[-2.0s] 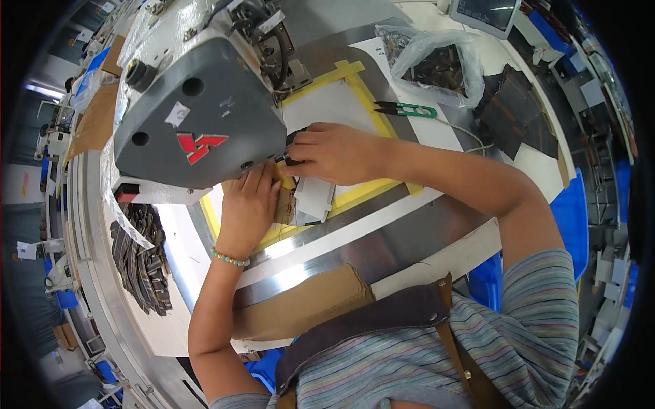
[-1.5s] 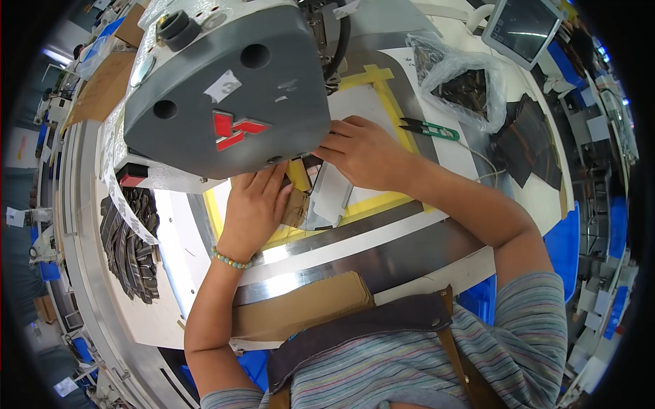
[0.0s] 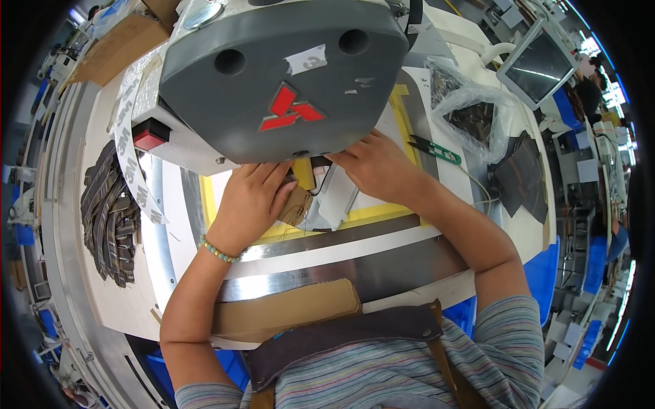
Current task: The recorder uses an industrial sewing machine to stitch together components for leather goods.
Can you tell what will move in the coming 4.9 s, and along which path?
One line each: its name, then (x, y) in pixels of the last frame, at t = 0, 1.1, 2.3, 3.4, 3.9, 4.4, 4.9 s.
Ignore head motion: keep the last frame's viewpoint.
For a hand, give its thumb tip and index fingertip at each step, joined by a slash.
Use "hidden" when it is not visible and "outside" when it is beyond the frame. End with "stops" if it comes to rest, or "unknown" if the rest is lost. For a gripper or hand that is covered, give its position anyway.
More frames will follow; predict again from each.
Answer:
left hand: (288, 187)/(289, 159) (289, 187)/(291, 159) (287, 183)/(290, 155) (275, 172)/(262, 157) (274, 170)/(263, 155) (273, 171)/(264, 156) (274, 162)/(257, 149)

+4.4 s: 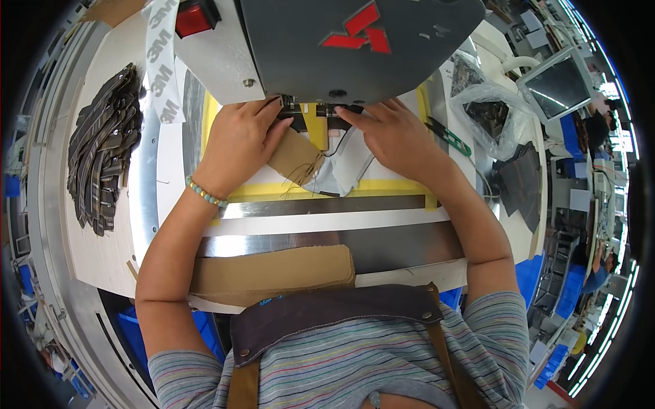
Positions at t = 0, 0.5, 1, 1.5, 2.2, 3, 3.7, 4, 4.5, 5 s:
stitched tan, plaid and white leather assembly: (321, 158) (322, 152) (306, 201) (315, 222) (298, 205) (352, 187) (364, 180) (486, 216) hidden hidden
green thread snips: (449, 136) (449, 136) (449, 136) (409, 134) (341, 136) (428, 128) stops
stack of tan lining strips: (272, 273) (272, 273) (272, 273) (272, 273) (272, 273) (272, 273) (272, 273) (272, 273) (272, 273) (276, 248)
left hand: (285, 122)/(278, 107) (287, 115)/(271, 100) (282, 168)/(275, 163) (288, 190)/(285, 193) (268, 184)/(266, 186) (308, 212)/(331, 218) (304, 192)/(327, 185) (300, 258)/(314, 218) (291, 272)/(286, 217) (284, 247)/(285, 194)
right hand: (367, 132)/(344, 113) (368, 126)/(347, 110) (347, 168)/(337, 146) (445, 149)/(439, 129) (342, 148)/(340, 136) (392, 205)/(390, 153) (402, 201)/(397, 159) (506, 237)/(517, 199) (576, 224)/(580, 210) (523, 108)/(539, 103)

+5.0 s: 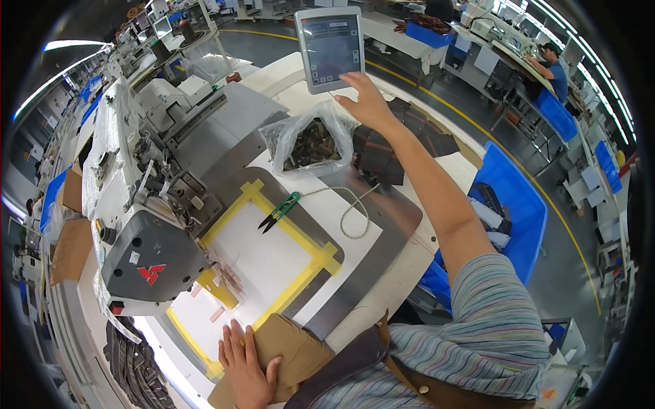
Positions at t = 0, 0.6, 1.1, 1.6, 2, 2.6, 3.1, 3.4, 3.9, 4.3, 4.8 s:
stack of tan lining strips: (271, 360) (269, 363) (262, 377) (265, 388) (252, 400) (256, 339) (258, 333) (255, 341) stops
left hand: (274, 356)/(245, 327) (272, 357)/(239, 349) (253, 377)/(216, 360) outside/(242, 399) outside/(241, 405) (228, 379)/(205, 366) (249, 340)/(232, 328) (244, 348)/(230, 337) (247, 326)/(240, 321) (249, 326)/(243, 320) (247, 327)/(241, 325)
right hand: (338, 100)/(344, 78) (291, 275)/(268, 261) (306, 353)/(273, 334) (303, 341)/(277, 330) (292, 391)/(252, 382) (283, 295)/(265, 284) (312, 84)/(327, 64) (302, 62)/(319, 45) (323, 106)/(332, 91) (305, 93)/(320, 75) (309, 93)/(323, 77)

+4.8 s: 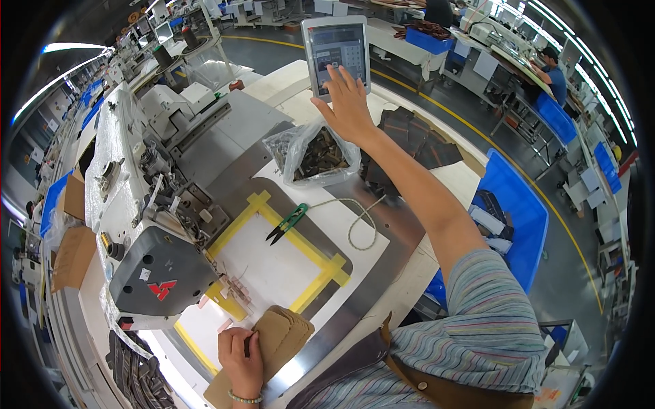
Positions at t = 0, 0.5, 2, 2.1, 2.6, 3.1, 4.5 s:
right hand: (314, 103)/(327, 86) (315, 111)/(326, 97) (325, 96)/(342, 80) (328, 96)/(345, 81) unknown

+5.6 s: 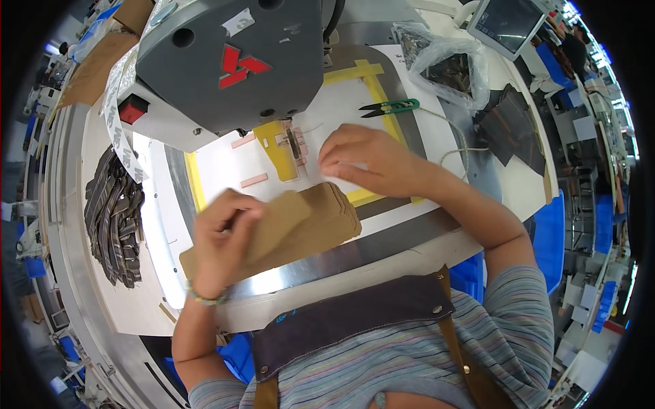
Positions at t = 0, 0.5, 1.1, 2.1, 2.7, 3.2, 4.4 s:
single tan lining strip: (268, 223) (226, 192) (231, 183) (232, 178) (226, 173) (224, 176) (222, 169)
left hand: (243, 210)/(244, 210) (233, 177)/(236, 171) (246, 157)/(247, 156) (245, 155)/(240, 149) (233, 210)/(231, 171) (152, 186)/(143, 166) (197, 211)/(196, 209)
right hand: (330, 181)/(325, 172) (314, 165)/(299, 121) (328, 131)/(319, 112) (318, 176)/(298, 160) (322, 179)/(301, 162) (336, 170)/(312, 149) (274, 213)/(261, 200)

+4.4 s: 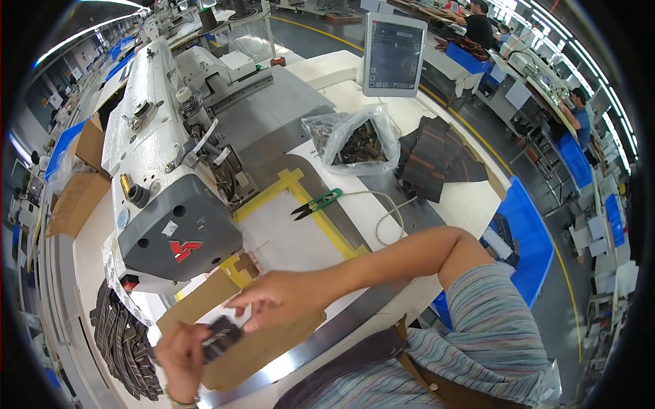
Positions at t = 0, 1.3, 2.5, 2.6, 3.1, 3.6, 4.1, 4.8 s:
single tan lining strip: (205, 297) (205, 297) (171, 325) (172, 324) (170, 325) (172, 325) (171, 324) (171, 319)
dark plaid strip: (217, 338) (209, 302) (203, 298) (203, 298) (200, 298) (203, 294) stops
left hand: (196, 332)/(194, 330) (191, 294)/(189, 293) (244, 310)/(231, 283) (243, 310)/(231, 283) (240, 317)/(229, 287) (243, 316)/(226, 282) (245, 316)/(225, 283) (253, 309)/(230, 277)
right hand: (251, 323)/(240, 315) (287, 268)/(268, 256) (289, 287)/(260, 270) (289, 287)/(260, 270) (284, 290)/(257, 271) (286, 293)/(259, 275) (285, 293)/(261, 275) (302, 278)/(279, 274)

